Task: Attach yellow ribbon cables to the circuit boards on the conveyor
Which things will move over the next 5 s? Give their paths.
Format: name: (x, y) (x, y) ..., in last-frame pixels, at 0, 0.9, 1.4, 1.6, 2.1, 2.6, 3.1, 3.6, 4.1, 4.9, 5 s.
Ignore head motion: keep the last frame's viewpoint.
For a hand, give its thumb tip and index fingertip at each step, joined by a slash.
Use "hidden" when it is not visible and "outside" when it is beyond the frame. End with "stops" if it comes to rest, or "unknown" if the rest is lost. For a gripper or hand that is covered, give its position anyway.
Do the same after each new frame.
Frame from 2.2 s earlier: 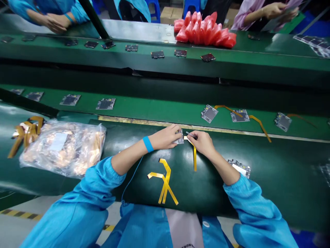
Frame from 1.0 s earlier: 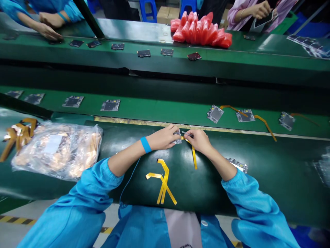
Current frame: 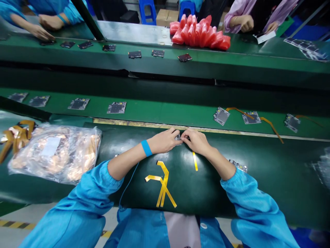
small dark circuit board: (178, 138) (176, 120) (175, 109) stops
small dark circuit board: (117, 107) (117, 107) (129, 109) (131, 109) (139, 112) (162, 128) (173, 137) (178, 141) stops
yellow ribbon cable: (194, 154) (196, 127) (196, 113) stops
yellow ribbon cable: (162, 182) (162, 182) (162, 182) (162, 182) (162, 182) (170, 201) (168, 200) (169, 171) (198, 157) (194, 154) (195, 155)
small black pen-like tool: (192, 132) (210, 125) (206, 126) (190, 135) (146, 181) (142, 182) (158, 176) (177, 170) (193, 140) (188, 137) (188, 137)
left hand: (176, 144)/(180, 143) (168, 126)/(176, 117) (129, 113)/(138, 102) (128, 113)/(137, 104) (137, 117)/(146, 105) (159, 132)/(170, 121) (170, 141)/(179, 130) (175, 148)/(182, 138) (175, 147)/(181, 143) (174, 147)/(178, 143) (174, 147)/(178, 143)
right hand: (183, 138)/(181, 139) (214, 122)/(203, 128) (208, 124)/(201, 129) (185, 137)/(185, 141) (151, 178)/(151, 179) (146, 180)/(148, 180) (146, 178)/(147, 179) (169, 176)/(170, 175) (189, 144)/(190, 144) (186, 139)/(186, 141) (186, 140)/(185, 141)

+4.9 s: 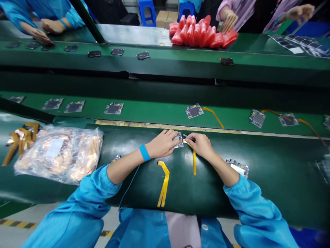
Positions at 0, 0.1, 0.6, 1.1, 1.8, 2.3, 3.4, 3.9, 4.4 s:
small dark circuit board: (178, 141) (178, 141) (177, 140) (178, 140) (178, 139) (178, 138) (179, 109) stops
small dark circuit board: (113, 108) (113, 108) (113, 108) (113, 108) (113, 108) (113, 108) (139, 111) (141, 112) (160, 123)
yellow ribbon cable: (194, 154) (195, 154) (195, 153) (196, 155) (196, 155) (195, 151) (199, 114) stops
yellow ribbon cable: (168, 176) (168, 176) (168, 176) (168, 176) (168, 176) (168, 176) (168, 176) (168, 179) (182, 167)
small black pen-like tool: (188, 137) (188, 137) (187, 136) (186, 138) (196, 132) (205, 126) (167, 157) (160, 164) (183, 153)
left hand: (175, 147)/(178, 143) (175, 147)/(178, 143) (175, 147)/(179, 143) (175, 146)/(183, 142) (175, 147)/(184, 143) (172, 143)/(178, 138) (137, 115)/(145, 106) (138, 116)/(147, 104) (157, 128)/(167, 116)
right hand: (187, 139)/(186, 141) (187, 140)/(186, 141) (186, 139)/(184, 140) (185, 139)/(185, 140) (186, 140)/(185, 141) (207, 124)/(206, 130) (169, 157)/(167, 159) (160, 166)/(161, 164) (177, 154)/(177, 155)

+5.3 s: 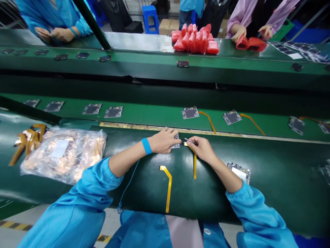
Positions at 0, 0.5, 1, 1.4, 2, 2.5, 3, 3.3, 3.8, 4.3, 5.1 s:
small dark circuit board: (175, 141) (174, 141) (174, 141) (174, 141) (175, 141) (175, 140) (176, 141) (176, 140) (183, 113) stops
small dark circuit board: (113, 112) (113, 112) (113, 112) (113, 112) (113, 112) (113, 112) (113, 112) (113, 112) (113, 112) (146, 113) (150, 116)
yellow ribbon cable: (195, 158) (195, 157) (192, 154) (191, 155) (191, 155) (191, 155) (192, 155) (192, 152) (226, 122) stops
yellow ribbon cable: (170, 180) (170, 180) (170, 180) (170, 180) (170, 180) (170, 180) (170, 180) (170, 180) (170, 180) (170, 180) (169, 194)
small black pen-like tool: (191, 141) (190, 140) (185, 139) (185, 139) (184, 139) (190, 137) (197, 134) (202, 133) (203, 136) (202, 137) (167, 162)
left hand: (171, 147)/(178, 143) (171, 147)/(179, 143) (172, 147)/(175, 143) (172, 147)/(175, 143) (172, 147)/(180, 143) (173, 147)/(179, 145) (172, 147)/(180, 143) (171, 144)/(182, 135) (156, 117)/(159, 109) (142, 117)/(149, 108) (146, 121)/(154, 109)
right hand: (187, 143)/(186, 144) (187, 142)/(185, 143) (184, 140)/(183, 141) (183, 141)/(182, 142) (182, 140)/(181, 141) (182, 137)/(181, 142) (182, 139)/(182, 141) (202, 131)/(199, 135) (206, 135)/(203, 138) (203, 135)/(201, 139) (164, 171)/(162, 171)

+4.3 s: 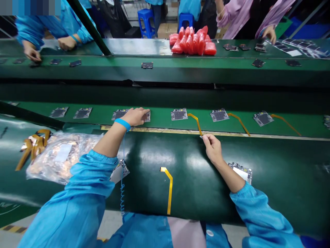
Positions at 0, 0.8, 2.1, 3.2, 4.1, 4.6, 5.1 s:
small dark circuit board: (145, 116) (148, 118) (178, 146) stops
yellow ribbon cable: (171, 181) (171, 196) (197, 159) (194, 160) stops
small black pen-like tool: (202, 137) (168, 164) (194, 144) (188, 144) (188, 145) (192, 141) (196, 138)
left hand: (142, 120)/(149, 111) (147, 123)/(154, 111) (176, 153)/(182, 147) (174, 153)/(178, 149) (176, 152)/(183, 149) stops
right hand: (203, 136)/(201, 139) (165, 172)/(164, 173) (191, 146)/(192, 149) (188, 145)/(187, 146) (186, 145)/(186, 146) stops

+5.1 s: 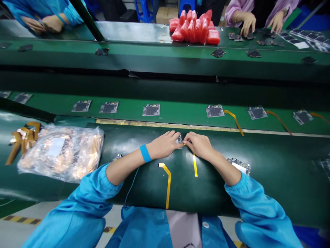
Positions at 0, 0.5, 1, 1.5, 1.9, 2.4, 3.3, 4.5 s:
small dark circuit board: (177, 141) (176, 141) (180, 105) (185, 106) stops
small dark circuit board: (151, 110) (151, 110) (158, 110) (163, 110) (165, 111) (167, 110) (166, 142) (166, 143)
yellow ribbon cable: (194, 158) (195, 153) (199, 111) (205, 115) stops
yellow ribbon cable: (170, 177) (170, 177) (170, 177) (170, 177) (170, 189) (172, 183) (172, 177) (181, 141)
small black pen-like tool: (196, 133) (201, 129) (215, 127) (163, 161) (164, 159) (163, 156) hidden (190, 133)
left hand: (176, 146)/(182, 145) (169, 147)/(174, 143) (169, 114)/(173, 104) (158, 117)/(168, 111) (160, 117)/(168, 108) (163, 117)/(171, 104) (164, 146)/(173, 135) (175, 143)/(177, 143)
right hand: (184, 141)/(184, 142) (201, 126)/(201, 134) (220, 125)/(210, 133) (166, 163)/(164, 162) (162, 168)/(162, 170) (162, 165)/(162, 167) (165, 165)/(164, 165) (184, 137)/(187, 140)

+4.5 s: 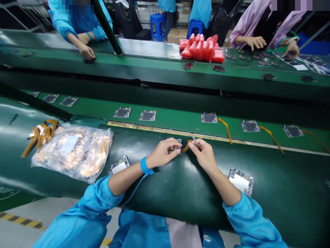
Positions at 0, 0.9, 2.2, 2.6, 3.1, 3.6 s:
yellow ribbon cable: (186, 147) (194, 161) (189, 161) (190, 162) (191, 163) (195, 156)
small black pen-like tool: (195, 141) (191, 145) (185, 146) (187, 145) (194, 156) (203, 171)
left hand: (180, 149)/(182, 149) (176, 148)/(178, 149) (173, 153)/(181, 151) (174, 153)/(182, 151) (173, 152)/(181, 150) (172, 146)/(180, 143)
right hand: (189, 143)/(191, 147) (188, 148)/(187, 149) (184, 148)/(183, 149) (183, 145)/(183, 148) (183, 148)/(184, 149) (199, 171)/(199, 170)

